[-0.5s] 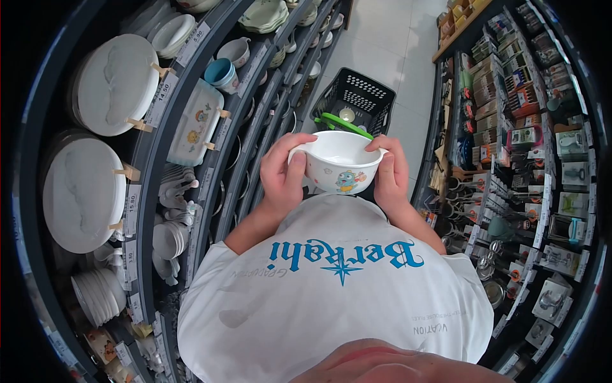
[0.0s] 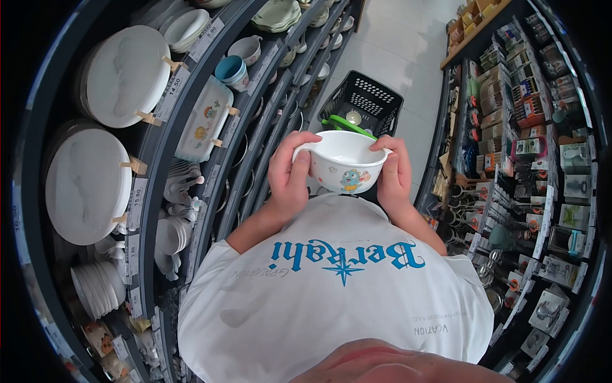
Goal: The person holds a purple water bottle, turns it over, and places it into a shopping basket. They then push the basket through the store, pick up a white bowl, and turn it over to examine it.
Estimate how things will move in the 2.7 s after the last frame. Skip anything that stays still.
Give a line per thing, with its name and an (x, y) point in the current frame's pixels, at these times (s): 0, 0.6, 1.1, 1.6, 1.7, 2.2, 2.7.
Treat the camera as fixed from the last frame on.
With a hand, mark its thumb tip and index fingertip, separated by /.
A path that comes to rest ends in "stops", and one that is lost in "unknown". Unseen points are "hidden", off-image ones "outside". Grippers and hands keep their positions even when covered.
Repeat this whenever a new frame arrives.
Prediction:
white two-handled bowl with cartoon print: (345, 162) (339, 157) (330, 156) (334, 157) (339, 156) (343, 155) (328, 157)
left hand: (304, 152)/(317, 139) (292, 160)/(308, 131) (281, 153)/(300, 141) (296, 152)/(307, 141) (301, 152)/(310, 140) (312, 156)/(315, 135) (296, 163)/(298, 140)
right hand: (393, 154)/(374, 149) (388, 144)/(369, 142) (376, 147)/(359, 142) (382, 150)/(364, 144) (386, 150)/(367, 145) (386, 153)/(373, 147) (367, 158)/(359, 150)

